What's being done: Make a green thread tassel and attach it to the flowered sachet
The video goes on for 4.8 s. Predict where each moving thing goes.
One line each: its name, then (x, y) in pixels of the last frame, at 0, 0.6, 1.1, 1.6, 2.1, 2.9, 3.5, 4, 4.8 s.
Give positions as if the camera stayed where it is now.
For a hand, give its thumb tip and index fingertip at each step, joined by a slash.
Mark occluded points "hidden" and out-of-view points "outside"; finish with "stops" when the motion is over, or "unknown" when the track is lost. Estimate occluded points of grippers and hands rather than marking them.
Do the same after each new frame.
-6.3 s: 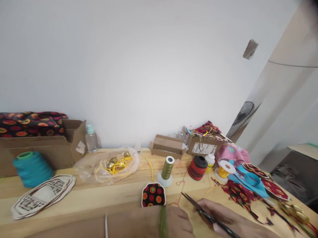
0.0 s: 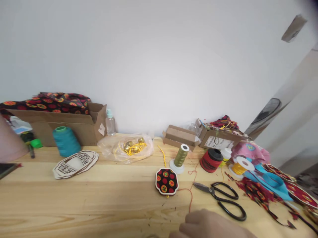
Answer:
green thread bundle: hidden hidden (160, 230) (178, 230) (180, 199) (186, 205) (178, 199) (176, 201) (177, 196)

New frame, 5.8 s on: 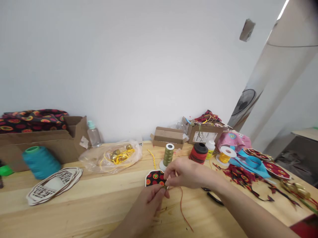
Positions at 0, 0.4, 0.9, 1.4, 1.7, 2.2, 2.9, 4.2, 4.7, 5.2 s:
green thread bundle: (164, 188) (158, 182) (149, 174) (147, 172) (146, 172) (148, 173) (148, 172) (146, 170) (147, 173) (150, 173)
thin red cord piece: (181, 205) (181, 201) (165, 176) (152, 174) (152, 175) (152, 175) (151, 174) (148, 167) (149, 170) (152, 171)
left hand: (166, 187)/(168, 199) (160, 182)/(160, 194) (153, 173)/(156, 183) (150, 170)/(156, 176) (150, 170)/(155, 179) (152, 171)/(156, 180) (151, 172)/(155, 181) (147, 169)/(149, 179) (150, 172)/(154, 181) (152, 173)/(155, 181)
right hand: (170, 180)/(169, 183) (181, 186)/(180, 186) (169, 177)/(168, 182) (158, 179)/(157, 184) (157, 181)/(157, 186) (155, 180)/(157, 184) (152, 177)/(154, 180) (151, 169)/(149, 168) (153, 171)/(150, 175) (156, 172)/(153, 176)

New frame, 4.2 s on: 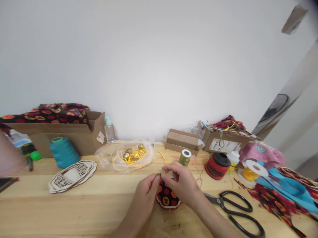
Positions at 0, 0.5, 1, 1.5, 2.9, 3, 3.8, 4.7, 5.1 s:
green thread bundle: (160, 176) (161, 179) (164, 180) (149, 166) (159, 175) (160, 175) (163, 177) (161, 175) (165, 179)
thin red cord piece: (162, 173) (163, 178) (167, 179) (159, 175) (161, 177) (161, 177) (167, 174) (166, 172) (168, 175)
left hand: (161, 176)/(162, 186) (164, 179)/(167, 189) (165, 181)/(169, 190) (152, 167)/(154, 171) (159, 176)/(163, 183) (160, 176)/(164, 183) (164, 177)/(164, 188) (165, 175)/(165, 185) (167, 179)/(174, 181)
right hand: (164, 175)/(162, 173) (167, 179)/(163, 183) (170, 180)/(166, 184) (167, 182)/(167, 188) (163, 177)/(163, 182) (163, 176)/(163, 182) (171, 166)/(170, 173) (169, 166)/(159, 180) (169, 167)/(165, 173)

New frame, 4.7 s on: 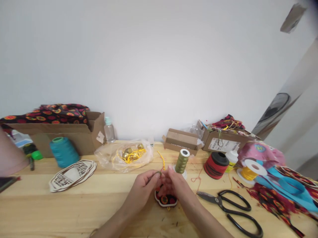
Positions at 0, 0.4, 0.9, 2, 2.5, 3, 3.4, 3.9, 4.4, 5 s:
thin red cord piece: (163, 171) (166, 174) (165, 174) (160, 170) (154, 172) (164, 176) (158, 177) (163, 177) (166, 182) (157, 172)
left hand: (162, 173)/(163, 184) (165, 178)/(172, 180) (162, 176)/(166, 187) (155, 168)/(159, 172) (151, 165)/(155, 168) (164, 180)/(165, 193) (159, 172)/(163, 182) (164, 180)/(163, 196) (167, 189)/(163, 206) (156, 169)/(160, 177)
right hand: (166, 164)/(157, 179) (167, 166)/(163, 172) (168, 167)/(165, 171) (170, 176)/(170, 187) (164, 186)/(158, 188) (172, 172)/(169, 177) (165, 185)/(164, 191) (167, 177)/(167, 183) (172, 166)/(171, 174) (161, 179)/(161, 177)

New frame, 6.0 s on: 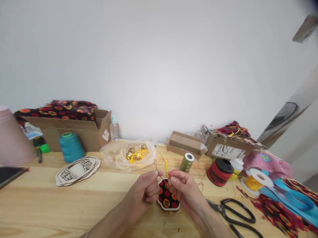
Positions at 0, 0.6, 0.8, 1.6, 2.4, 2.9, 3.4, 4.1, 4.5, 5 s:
thin red cord piece: (159, 174) (168, 179) (160, 178) (164, 177) (165, 179) stops
left hand: (157, 172)/(160, 177) (165, 179)/(164, 191) (156, 173)/(157, 179) (171, 186)/(172, 197) (167, 181)/(169, 192) (166, 181)/(169, 190) (165, 182)/(167, 193) (165, 183)/(166, 192) (165, 183)/(163, 195) (166, 177)/(160, 191)
right hand: (171, 179)/(170, 175) (176, 175)/(176, 170) (172, 185)/(171, 184) (172, 179)/(169, 181) (167, 183)/(162, 180) (171, 180)/(164, 176) (170, 180)/(166, 178) (169, 184)/(164, 187) (167, 184)/(167, 190) (165, 182)/(165, 182)

